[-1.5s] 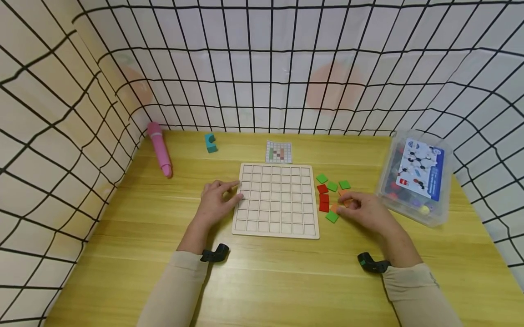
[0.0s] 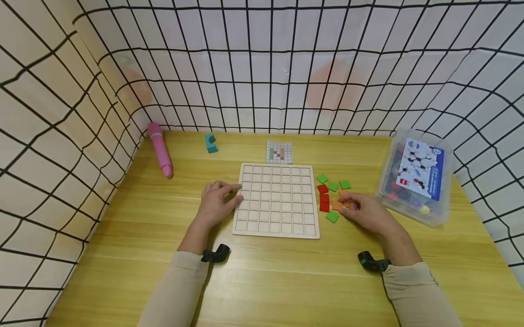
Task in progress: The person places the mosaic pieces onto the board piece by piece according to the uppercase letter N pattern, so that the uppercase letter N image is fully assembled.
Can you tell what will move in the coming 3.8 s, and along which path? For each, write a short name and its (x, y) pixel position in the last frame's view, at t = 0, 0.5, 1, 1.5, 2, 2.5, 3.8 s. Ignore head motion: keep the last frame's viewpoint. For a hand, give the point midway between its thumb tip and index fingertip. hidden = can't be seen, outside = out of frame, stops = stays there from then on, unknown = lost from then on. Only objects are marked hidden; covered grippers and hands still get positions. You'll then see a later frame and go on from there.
orange square tile: (337, 205) (336, 201) (312, 187) (292, 185) (287, 187) stops
right hand: (342, 205) (339, 200) (314, 188) (294, 185) (291, 186) (290, 185) (339, 200)

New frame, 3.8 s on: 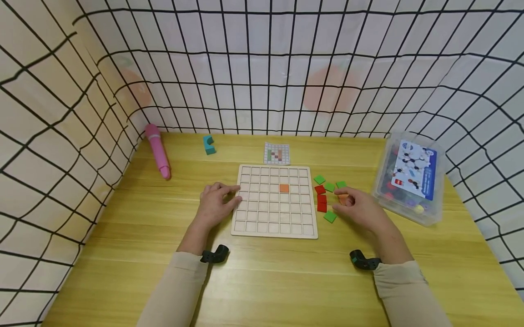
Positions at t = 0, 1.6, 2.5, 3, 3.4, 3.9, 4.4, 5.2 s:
orange square tile: hidden (344, 202) (327, 194) (306, 192) (294, 194) (287, 197) stops
right hand: (336, 200) (348, 202) (330, 196) (308, 193) (295, 194) (289, 196) (287, 197) (304, 194)

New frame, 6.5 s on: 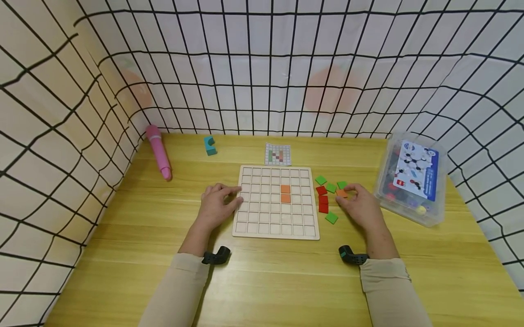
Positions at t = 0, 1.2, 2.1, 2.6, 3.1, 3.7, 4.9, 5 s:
orange square tile: (341, 193) (341, 193) (322, 192) (303, 197) (289, 206) stops
right hand: (343, 194) (345, 195) (324, 193) (305, 198) (291, 206) (290, 208) (323, 195) (326, 196)

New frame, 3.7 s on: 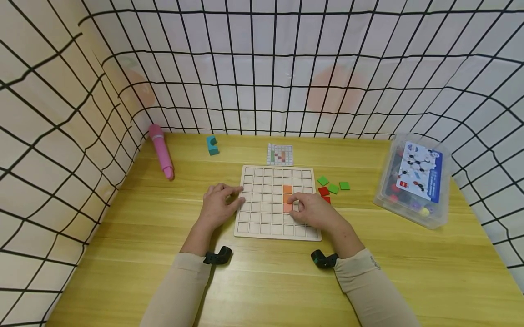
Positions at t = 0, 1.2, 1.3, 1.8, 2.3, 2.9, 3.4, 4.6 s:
red square tile: (325, 200) (325, 200) (325, 200) (325, 200) (325, 200) (326, 199) (324, 197) (291, 216)
right hand: (292, 209) (326, 196) (329, 197) (333, 200) (332, 201) (332, 201) (329, 199) (297, 218)

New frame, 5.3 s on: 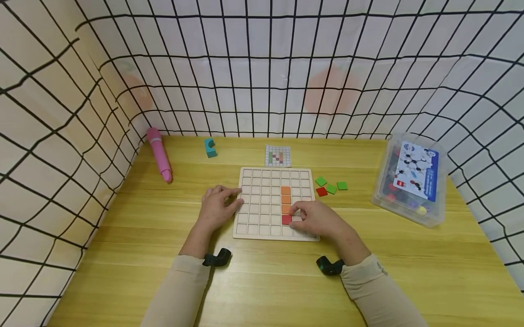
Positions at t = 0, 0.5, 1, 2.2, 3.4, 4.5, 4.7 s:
red square tile: (323, 210) (323, 210) (323, 210) (322, 210) (322, 209) (310, 206) (302, 207)
right hand: (294, 221) (305, 215) (325, 204) (329, 209) (328, 210) (315, 207) (308, 208)

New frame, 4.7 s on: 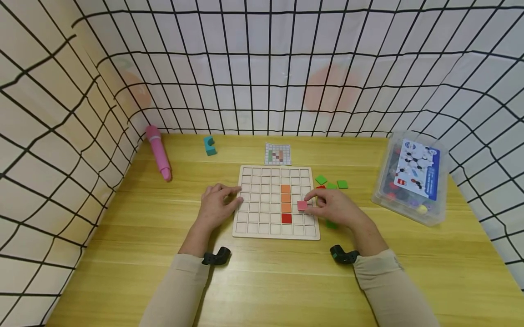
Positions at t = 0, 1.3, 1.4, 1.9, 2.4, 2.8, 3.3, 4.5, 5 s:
red square tile: (302, 205) (278, 208) stops
right hand: (308, 207) (284, 209) (283, 209) (282, 207) (302, 195) (320, 190) (323, 192) (326, 192) (319, 192)

